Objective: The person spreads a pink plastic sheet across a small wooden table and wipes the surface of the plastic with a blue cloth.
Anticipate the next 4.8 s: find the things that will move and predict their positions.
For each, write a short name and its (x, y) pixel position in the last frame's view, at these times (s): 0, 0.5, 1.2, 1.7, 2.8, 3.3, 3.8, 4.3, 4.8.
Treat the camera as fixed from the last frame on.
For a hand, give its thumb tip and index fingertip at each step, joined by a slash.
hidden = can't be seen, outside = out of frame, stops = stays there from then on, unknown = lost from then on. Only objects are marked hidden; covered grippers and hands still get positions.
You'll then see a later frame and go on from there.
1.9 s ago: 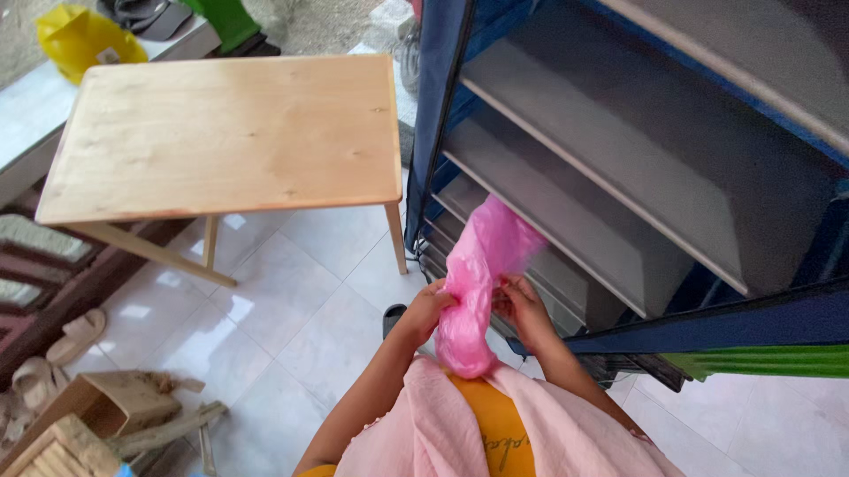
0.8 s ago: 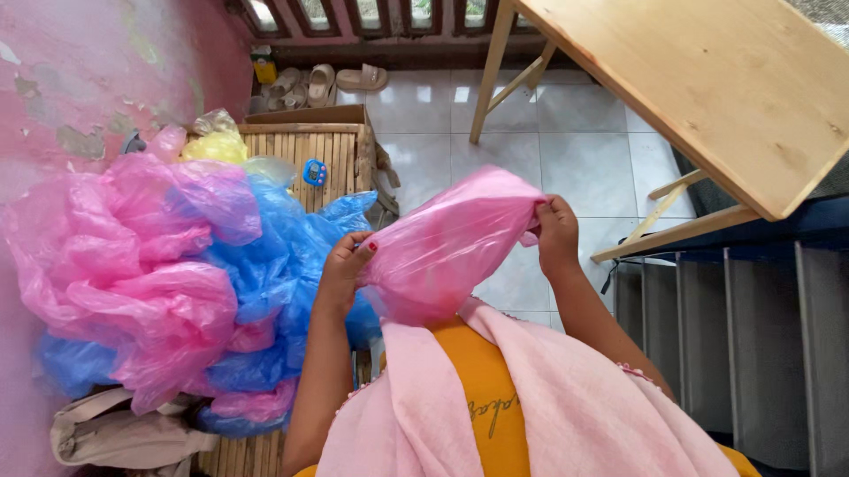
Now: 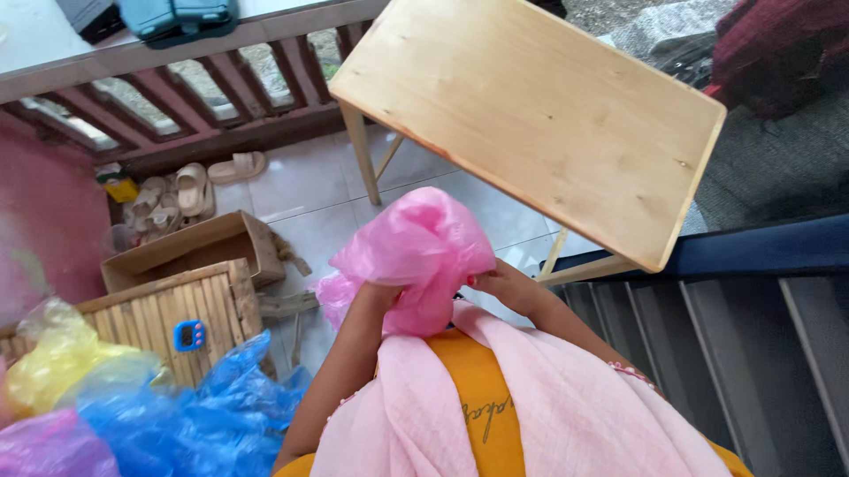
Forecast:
pink plastic sheet: (414, 254) (464, 200) (501, 145) (536, 175) (540, 172) (512, 173) (524, 189) (588, 126) (628, 63)
left hand: (426, 245)/(428, 230) (471, 190)/(472, 166) (530, 142)/(529, 92) (527, 105)/(539, 96) outside (445, 169)/(436, 151) (487, 105)/(461, 89) outside outside
right hand: (471, 280)/(458, 264) (542, 214)/(531, 199) (686, 204)/(767, 209) (564, 266)/(601, 269) (674, 230)/(751, 224) (633, 199)/(698, 186) (701, 195)/(702, 184) unknown

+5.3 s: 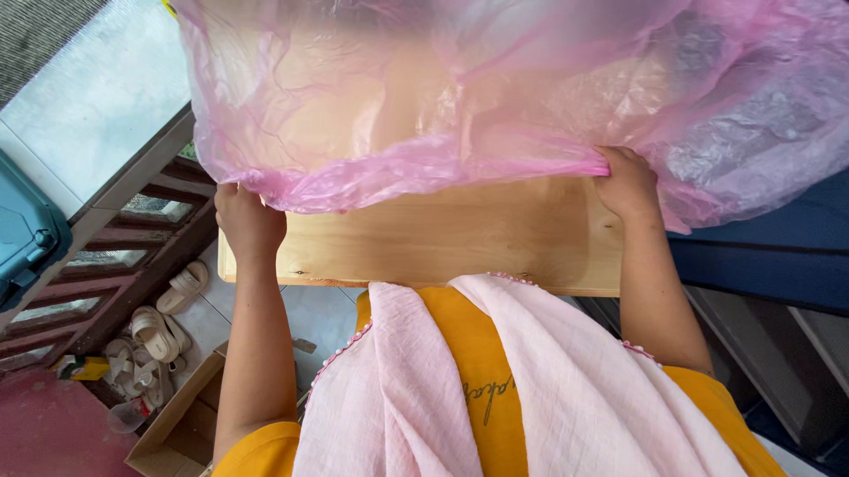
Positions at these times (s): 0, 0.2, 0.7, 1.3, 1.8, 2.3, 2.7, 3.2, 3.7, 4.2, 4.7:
pink plastic sheet: (491, 99) (497, 123) (494, 160) (520, 146) stops
left hand: (275, 191)/(268, 179) (282, 244)/(273, 237) (298, 208)/(272, 193) (346, 259)/(306, 244) (418, 387)/(380, 387) outside outside outside outside outside outside
right hand: (599, 171)/(596, 147) (583, 204)/(584, 171) (530, 194)/(562, 158) (472, 226)/(486, 183) (457, 303)/(441, 266) (545, 450)/(529, 431) outside outside outside outside outside

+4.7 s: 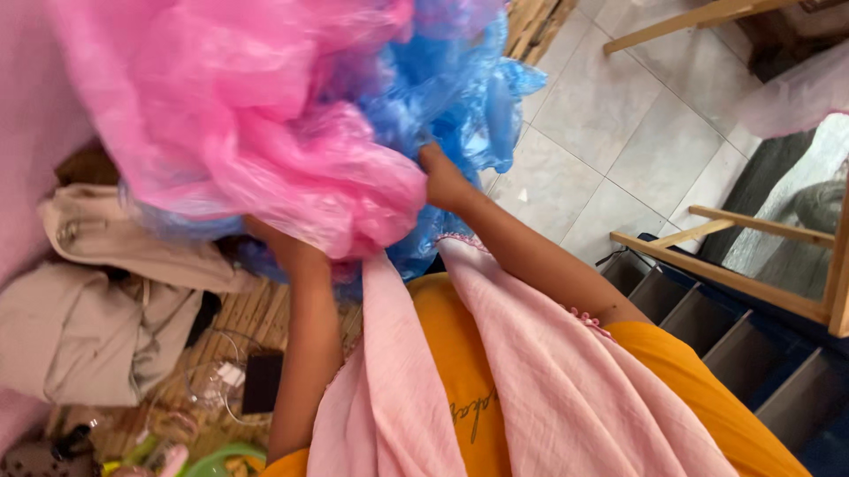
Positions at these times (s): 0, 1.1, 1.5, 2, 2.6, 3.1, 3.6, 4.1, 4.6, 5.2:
blue cloth: hidden hidden hidden hidden hidden hidden hidden hidden (540, 14) outside
bundle of pink and blue plastic bags: (305, 126) outside outside outside (512, 108) (636, 85) (615, 98) (608, 147) (547, 172) (642, 87)
left hand: (313, 174)/(243, 161) (637, 344)/(682, 313) (707, 338)/(747, 298) (620, 58)/(556, 2) (525, 101)/(486, 86) (676, 130)/(638, 93) (525, 136)/(512, 140) (611, 107)/(600, 50) (512, 159)/(491, 127) (705, 149)/(643, 104)
right hand: (398, 177)/(403, 150) (651, 366)/(677, 353) (735, 370)/(758, 354) (757, 225)/(767, 200) (764, 12)/(750, 11) (615, 123)/(596, 98) (616, 69)/outside (572, 135)/(541, 120) (590, 33)/(569, 38) outside

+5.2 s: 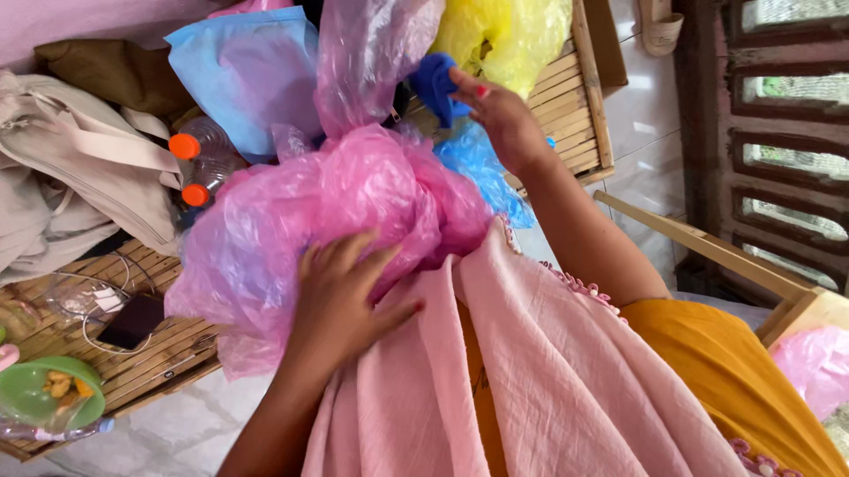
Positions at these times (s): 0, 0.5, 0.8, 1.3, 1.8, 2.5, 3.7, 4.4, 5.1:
blue cloth: (436, 87) (659, 197) outside outside outside outside outside outside outside
small blue digital timer: (549, 143) (549, 143) (549, 143) (549, 143) (549, 143) (549, 143) (783, 133) outside outside
bundle of pink and blue plastic bags: (338, 225) (389, 185) (510, 204) (510, 204) (510, 204) (510, 204) (510, 204) (510, 204) hidden
left hand: (406, 304)/(380, 243) (431, 208)/(399, 135) (549, 240)/(526, 181) outside outside outside (741, 140)/(749, 108) outside outside
right hand: (482, 92)/(457, 78) (818, 323)/(712, 227) outside outside outside outside outside outside outside

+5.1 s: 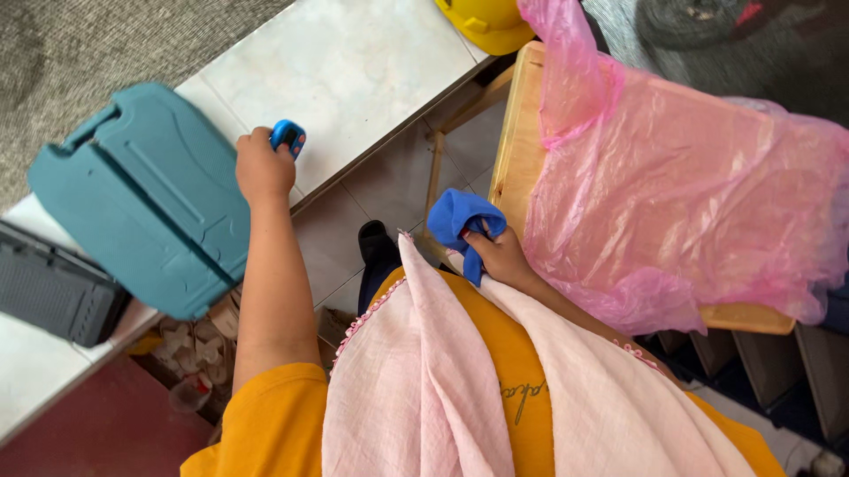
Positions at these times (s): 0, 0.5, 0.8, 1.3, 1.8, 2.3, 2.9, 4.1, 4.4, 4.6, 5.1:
pink plastic sheet: (677, 199) (677, 199) (677, 199) (677, 199) (728, 166) (677, 161) (768, 197) stops
blue cloth: (463, 225) (477, 216) (489, 225) (714, 217) (619, 204) (581, 189) (624, 256) (562, 213) (568, 223) (588, 230) (578, 235)
small blue digital timer: (287, 138) (282, 139) (302, 122) stops
left hand: (281, 146)/(270, 136) (299, 154)/(256, 131) (416, 181)/(402, 158) (560, 239)/(549, 194) (450, 233)/(460, 215) (321, 261)/(317, 253) (495, 244)/(484, 200) (552, 208)/(541, 193) (569, 221)/(561, 201) (574, 232)/(572, 217) (557, 226)/(557, 221)
right hand: (466, 233)/(460, 223) (484, 228)/(477, 212) (510, 220)/(495, 200) (762, 221)/(730, 196) (581, 240)/(596, 212) (581, 236)/(587, 209) (619, 280)/(632, 263) (562, 264)/(561, 230) (617, 219)/(600, 194) (639, 225)/(589, 220) (612, 209)/(590, 204)

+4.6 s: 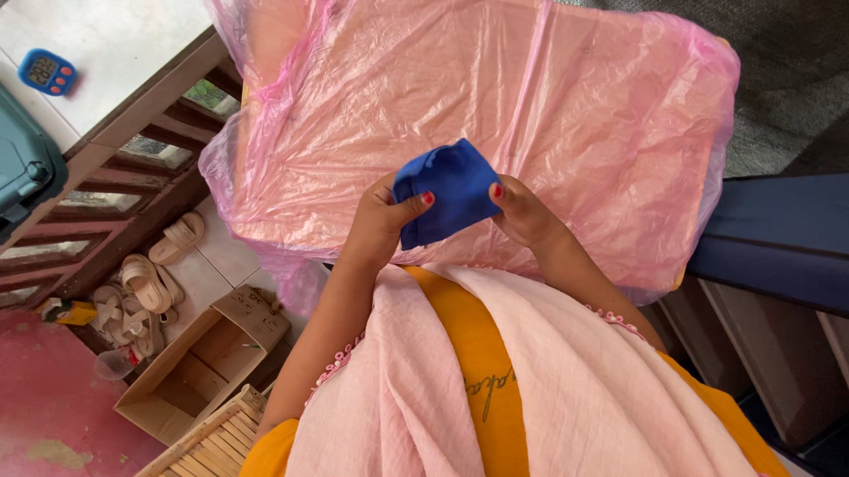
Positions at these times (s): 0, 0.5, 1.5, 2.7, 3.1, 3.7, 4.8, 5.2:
blue cloth: (446, 193) (446, 200) (459, 194) (549, 198) (408, 217) (457, 220) (501, 181) (694, 208)
left hand: (426, 195)/(429, 179) (420, 190)/(427, 186) (382, 176)/(381, 165) (361, 240)/(330, 189) (376, 222)/(336, 180) (420, 224)/(381, 188) (408, 185)/(380, 147) (414, 189)/(381, 153)
right hand: (492, 187)/(457, 184) (476, 172)/(461, 167) (481, 194)/(472, 179) (516, 202)/(551, 186) (398, 245)/(396, 218) (473, 240)/(474, 217) (511, 203)/(523, 173) (661, 208)/(692, 202)

